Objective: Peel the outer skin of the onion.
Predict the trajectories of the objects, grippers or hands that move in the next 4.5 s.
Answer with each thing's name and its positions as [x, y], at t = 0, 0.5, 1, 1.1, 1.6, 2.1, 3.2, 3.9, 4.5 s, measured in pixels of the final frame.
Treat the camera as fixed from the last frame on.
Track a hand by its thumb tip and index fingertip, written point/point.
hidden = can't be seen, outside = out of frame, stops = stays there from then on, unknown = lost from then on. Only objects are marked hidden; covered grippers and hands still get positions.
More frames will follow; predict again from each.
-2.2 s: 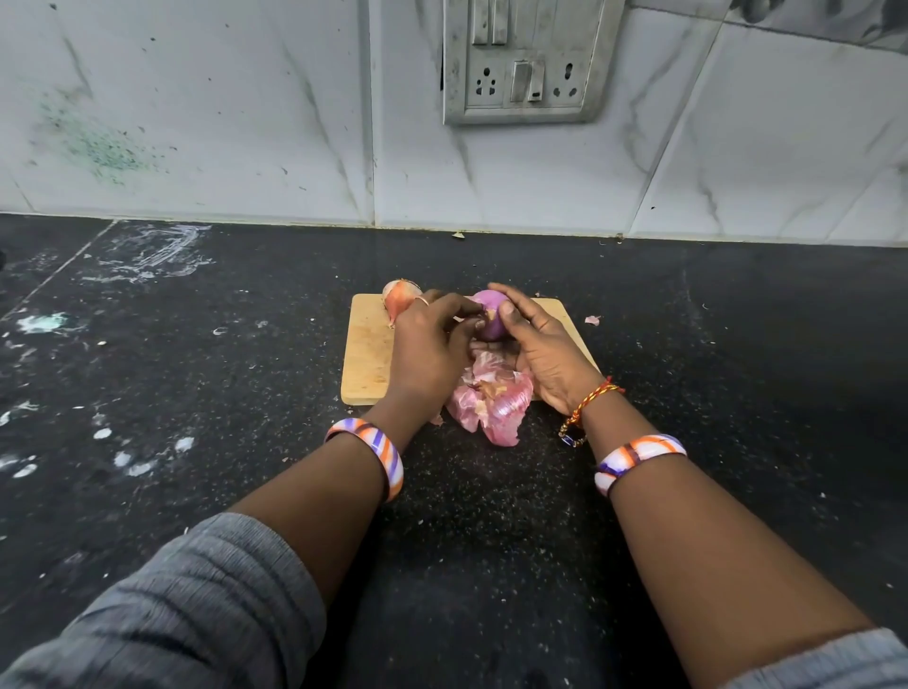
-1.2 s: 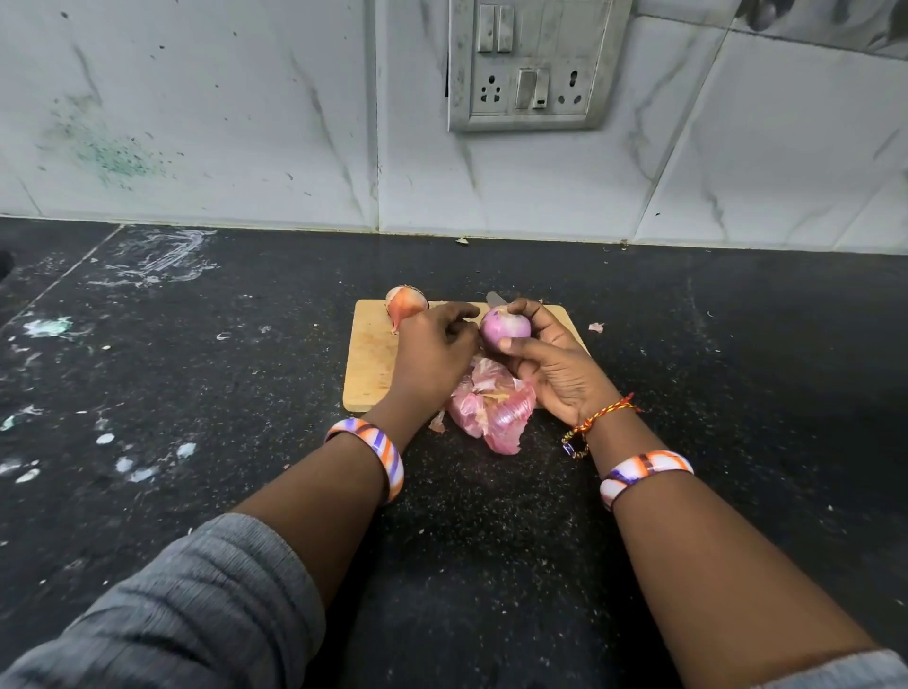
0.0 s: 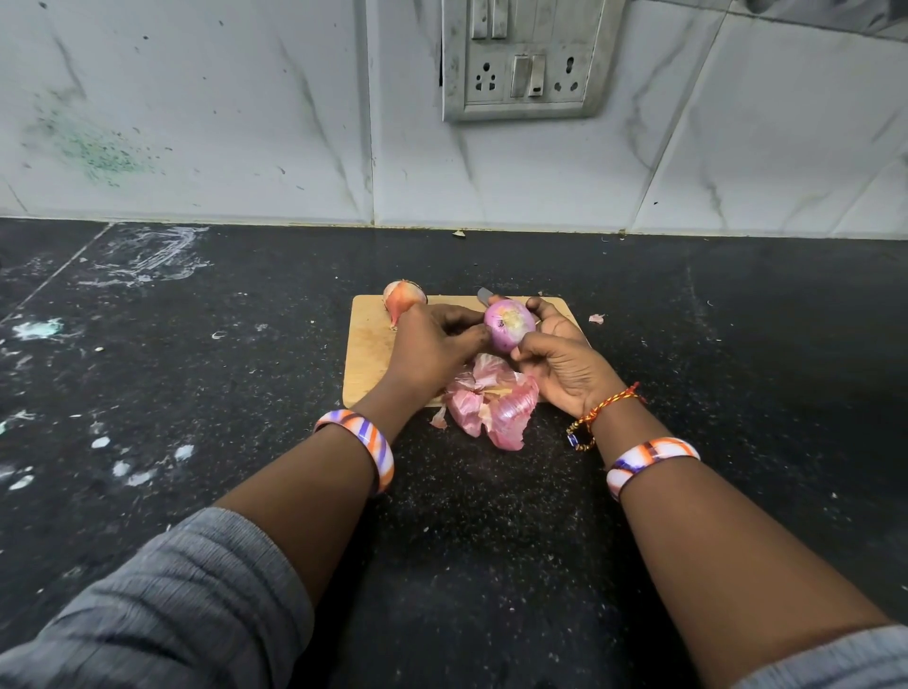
peeled purple onion: [509, 325] [500, 329] [499, 330] [498, 329] [505, 318] [496, 316] [489, 324] [541, 257] [487, 314]
left hand: [483, 331]/[484, 318] [476, 316]/[487, 296] [466, 315]/[472, 308] [464, 316]/[470, 311] [443, 319]/[456, 308] [491, 323]/[487, 293] [455, 304]/[457, 302] [442, 297]/[447, 316] [468, 317]/[471, 306]
right hand: [509, 358]/[514, 303] [503, 359]/[493, 302] [503, 357]/[485, 295] [501, 358]/[482, 295] [508, 332]/[507, 297] [511, 297]/[484, 312] [500, 309]/[475, 308] [574, 246]/[515, 260] [487, 276]/[478, 323]

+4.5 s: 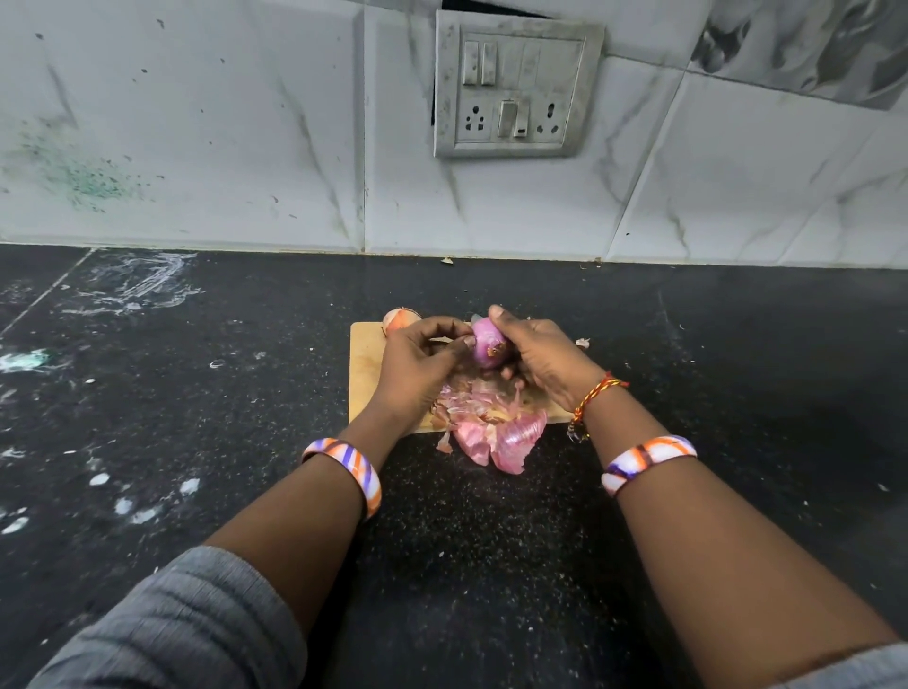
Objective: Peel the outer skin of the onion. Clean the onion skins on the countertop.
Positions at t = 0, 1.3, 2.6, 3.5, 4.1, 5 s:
peeled purple onion: [491, 342] [543, 306] [475, 335] stops
black-handled knife: [500, 330] [500, 330] [500, 330] [500, 330] [500, 330] [583, 368]
pile of pink onion skins: [491, 425] [491, 425] [498, 437] stops
left hand: [468, 344]/[473, 334] [523, 358]/[496, 383] [495, 367]/[505, 380] [483, 379]/[500, 380] [506, 372]/[503, 334] [495, 365]/[500, 382]
right hand: [486, 306]/[477, 349] [524, 316]/[541, 280] [568, 333]/[558, 329] [562, 366]/[529, 348] [545, 336]/[551, 321] [579, 379]/[576, 385]

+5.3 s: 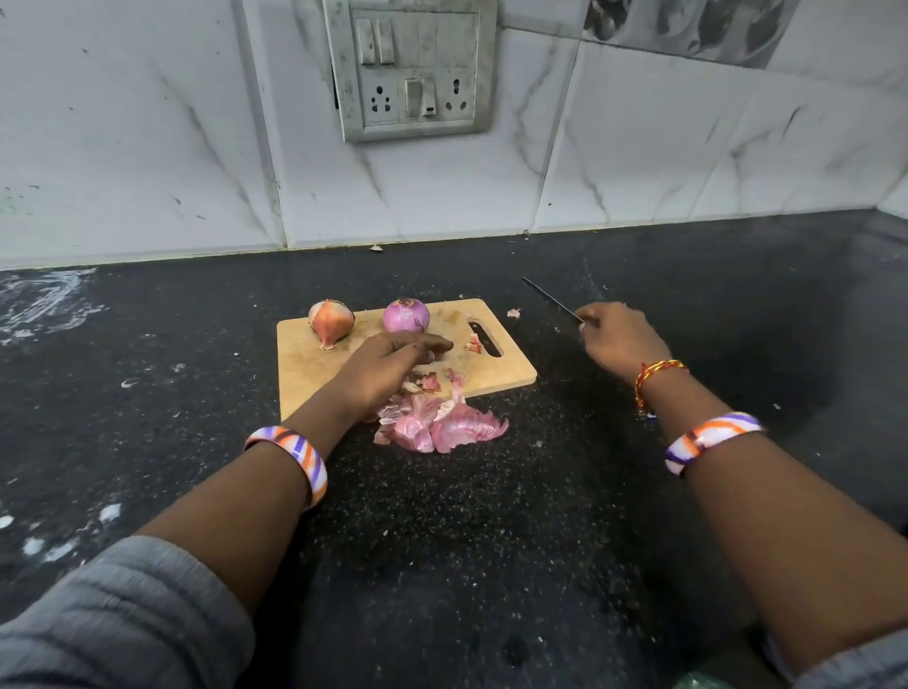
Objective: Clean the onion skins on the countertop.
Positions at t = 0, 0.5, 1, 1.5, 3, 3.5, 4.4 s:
black-handled knife: [579, 318] [617, 334] [653, 385] [616, 361] [552, 447] [576, 453] [352, 562]
pile of pink onion skins: [437, 420] [448, 442] [439, 448] [439, 448] [439, 448] [439, 448] [268, 508]
small pink onion skin scrap: [514, 313] [514, 313] [514, 313] [518, 334] [540, 460] [540, 460] hidden
left hand: [426, 345]/[458, 344] [433, 389]/[425, 432] [389, 399]/[417, 394] [361, 396]/[378, 383] [346, 433]/[360, 417] [354, 457]/[335, 434] [218, 477]/[193, 450]
right hand: [580, 324]/[571, 319] [619, 331]/[605, 328] [661, 380]/[638, 378] [628, 357]/[600, 348] [551, 445]/[531, 422] [562, 441]/[547, 425] [395, 562]/[383, 503]

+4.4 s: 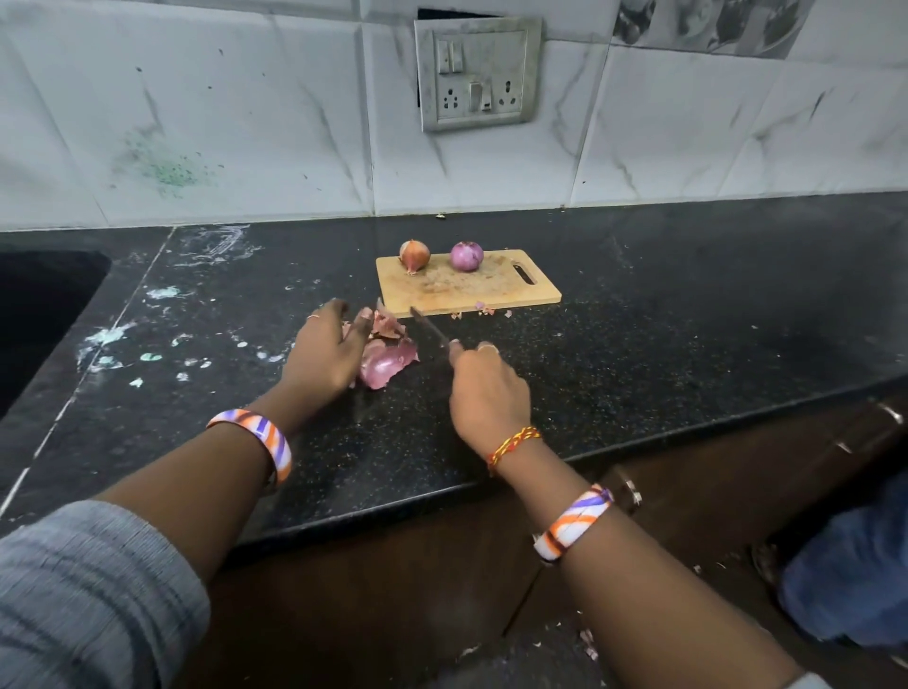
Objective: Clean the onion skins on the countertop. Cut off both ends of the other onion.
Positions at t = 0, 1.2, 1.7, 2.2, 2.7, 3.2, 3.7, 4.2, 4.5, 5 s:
black-handled knife: [445, 341] [482, 329] [435, 349] [412, 332] [429, 323] [470, 297] [550, 267] [559, 274] [575, 259] [574, 273]
pile of pink onion skins: [383, 352] [379, 344] [383, 345] [370, 333] [376, 355] stops
left hand: [367, 313]/[345, 309] [383, 336]/[341, 303] [400, 373]/[338, 300] [369, 335]/[313, 287] [424, 310]/[374, 281] [354, 249]/[347, 251] [435, 273]/[443, 263] [454, 252]/[454, 250] [495, 235]/[487, 238] [496, 248]/[485, 236]
right hand: [465, 357]/[457, 336] [506, 346]/[494, 324] [457, 368]/[446, 347] [439, 356]/[429, 327] [432, 318]/[417, 298] [474, 292]/[454, 280] [556, 298]/[549, 279] [566, 301]/[559, 280] [580, 278]/[572, 257] [576, 290]/[567, 267]

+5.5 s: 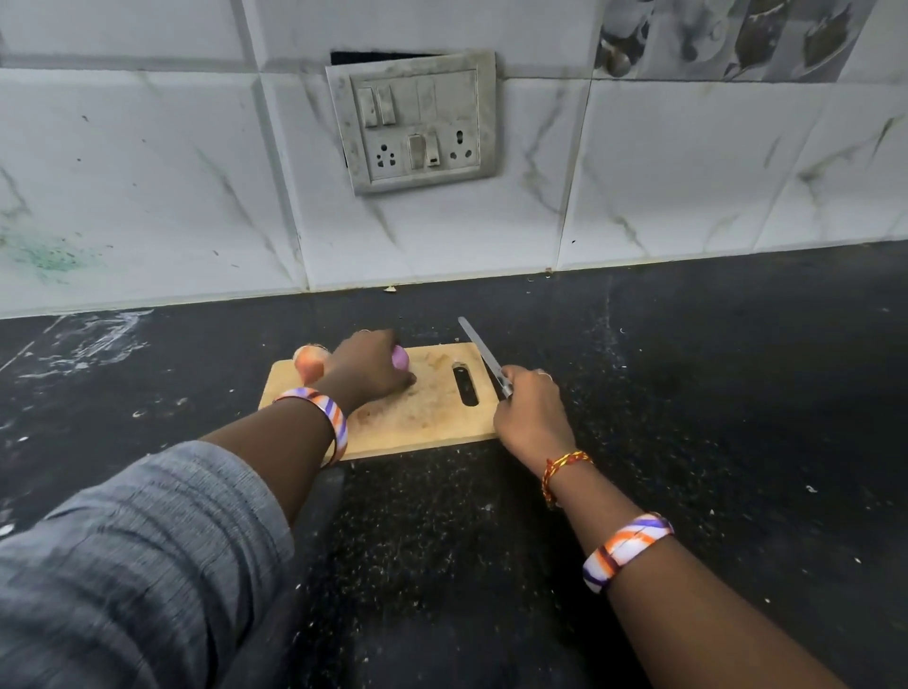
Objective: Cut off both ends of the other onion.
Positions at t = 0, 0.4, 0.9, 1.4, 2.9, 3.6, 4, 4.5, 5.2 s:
peeled purple onion: [397, 359] [435, 347] [422, 345] stops
orange-skinned onion: [311, 362] [311, 362] [316, 369] [348, 365] [360, 373] [359, 376] [368, 381] [370, 380] [360, 385]
black-handled knife: [501, 379] [511, 358] [471, 349] [441, 393] [423, 392] [407, 404] [407, 396] [418, 392] [412, 384]
orange-brown piece of onion skin: hidden hidden hidden hidden hidden hidden hidden [348, 372] [286, 443]
left hand: [417, 372]/[398, 339] [465, 353]/[435, 323] [340, 370]/[343, 358] [372, 380]/[353, 339] [374, 371]/[357, 343] [378, 387]/[356, 344] [382, 389]/[364, 344] [360, 374]/[350, 377] [269, 448]/[301, 456]
right hand: [506, 400]/[504, 362] [515, 377]/[510, 342] [476, 366]/[465, 336] [435, 405]/[436, 358] [419, 417]/[412, 394] [410, 420]/[396, 396] [412, 410]/[402, 396] [423, 407]/[415, 390] [412, 402]/[404, 386]

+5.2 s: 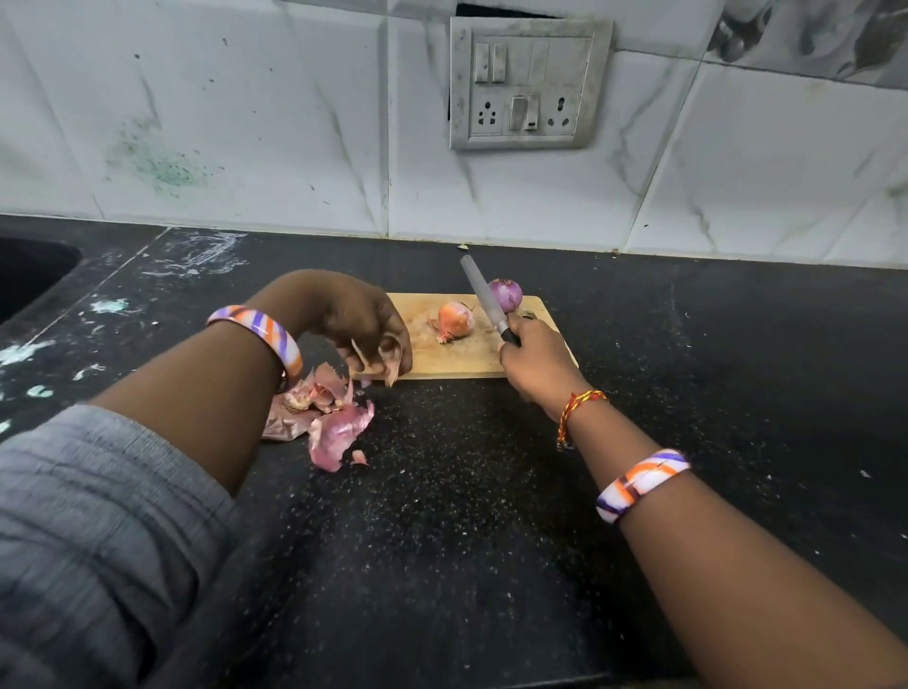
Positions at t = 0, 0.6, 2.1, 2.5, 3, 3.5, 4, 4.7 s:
orange-skinned onion: [454, 320] [461, 322] [441, 314] [433, 312] [433, 310] [434, 313] [436, 315] [428, 309]
black-handled knife: [502, 325] [520, 327] [474, 324] [468, 328] [463, 323] [468, 318] [455, 317] [455, 324]
orange-brown piece of onion skin: [386, 359] [393, 407] stops
left hand: [373, 360]/[405, 369] [452, 327]/[484, 302] [458, 326]/[437, 290] [451, 322]/[431, 290] [449, 323]/[431, 293] [455, 335]/[436, 294] [449, 330]/[439, 297] [446, 323]/[429, 290]
right hand: [502, 341]/[492, 328] [520, 344]/[511, 320] [491, 349]/[473, 304] [484, 359]/[469, 308] [471, 336]/[459, 293] [483, 347]/[468, 297] [475, 344]/[467, 297] [467, 385]/[464, 322]

